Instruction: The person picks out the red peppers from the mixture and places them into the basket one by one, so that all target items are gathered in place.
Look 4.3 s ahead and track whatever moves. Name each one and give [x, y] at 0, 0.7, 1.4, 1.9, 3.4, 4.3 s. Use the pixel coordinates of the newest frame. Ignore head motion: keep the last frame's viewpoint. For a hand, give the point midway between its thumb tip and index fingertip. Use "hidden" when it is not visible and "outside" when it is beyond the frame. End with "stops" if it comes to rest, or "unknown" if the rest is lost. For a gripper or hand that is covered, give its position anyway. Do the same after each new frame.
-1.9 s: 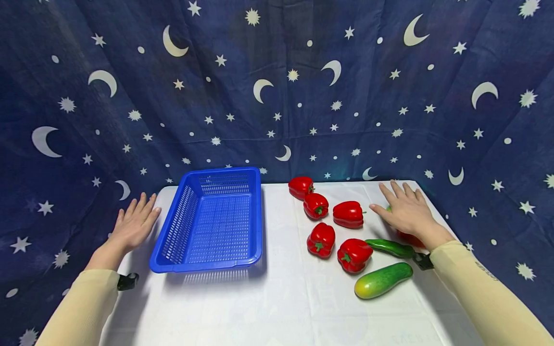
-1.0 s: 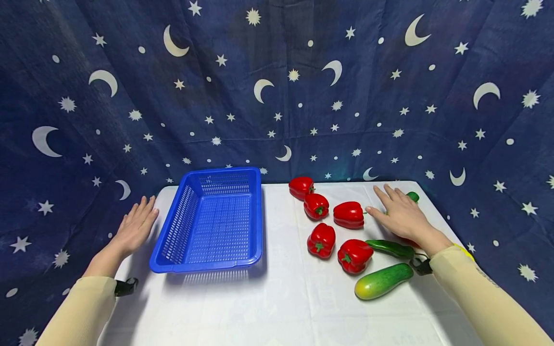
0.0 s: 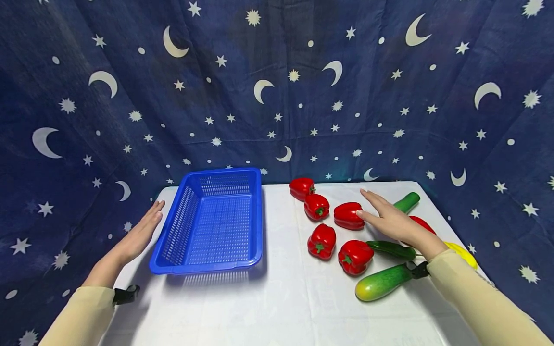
left hand: [160, 208] [169, 220] [165, 230] stops
right hand: [363, 203] [365, 210] [367, 213] [364, 210] [349, 211] [352, 208]

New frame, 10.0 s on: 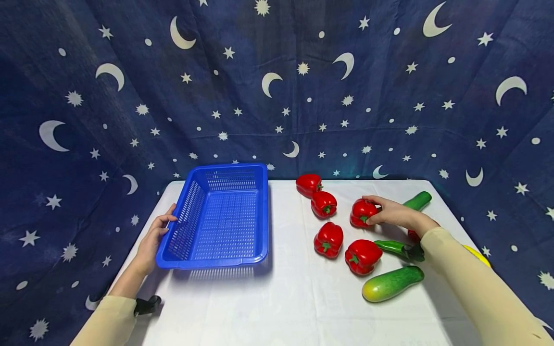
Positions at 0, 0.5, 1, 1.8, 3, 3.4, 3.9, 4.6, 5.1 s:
red bell pepper: [364, 213] [364, 214] [365, 210] [340, 181] [261, 169] [236, 169] [215, 173] [212, 187] [213, 191]

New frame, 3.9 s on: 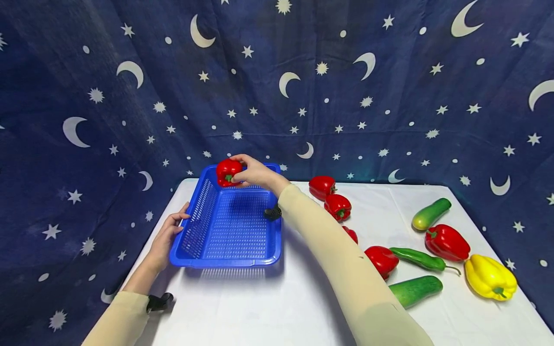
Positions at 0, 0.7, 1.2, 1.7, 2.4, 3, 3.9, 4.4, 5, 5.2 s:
red bell pepper: [229, 173] [226, 186] [227, 190] [225, 194] stops
right hand: [232, 171] [228, 183] [229, 188] [228, 191] [226, 191] [226, 183] [275, 174] [316, 170] [340, 180] [346, 184]

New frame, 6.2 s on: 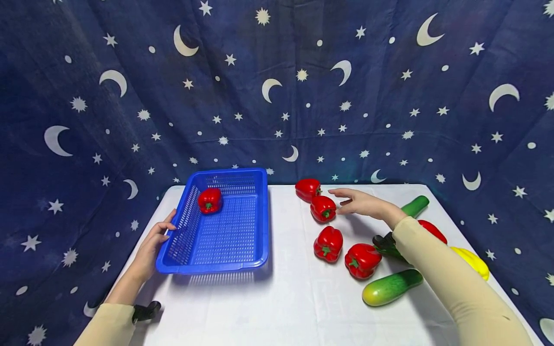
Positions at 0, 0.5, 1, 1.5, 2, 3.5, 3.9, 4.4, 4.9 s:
red bell pepper: [323, 209] [323, 209] [323, 208] [323, 208] [323, 208] [335, 209] stops
right hand: [336, 202] [333, 204] [327, 205] [324, 204] [326, 205] [336, 206] stops

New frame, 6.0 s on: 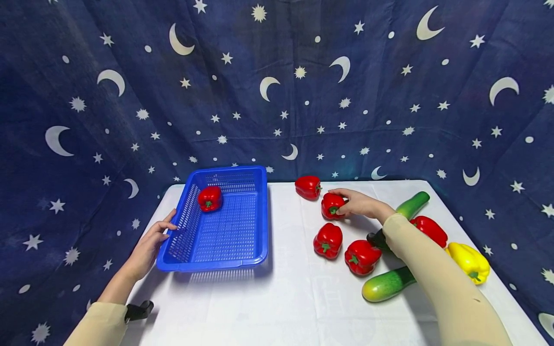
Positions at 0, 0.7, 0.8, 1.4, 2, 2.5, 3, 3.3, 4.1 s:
red bell pepper: [334, 207] [334, 203] [334, 201] [331, 189] [321, 187] [309, 183] [283, 177] [264, 175] [231, 172]
right hand: [336, 203] [337, 199] [338, 198] [334, 186] [323, 183] [310, 179] [286, 175] [267, 173] [232, 169]

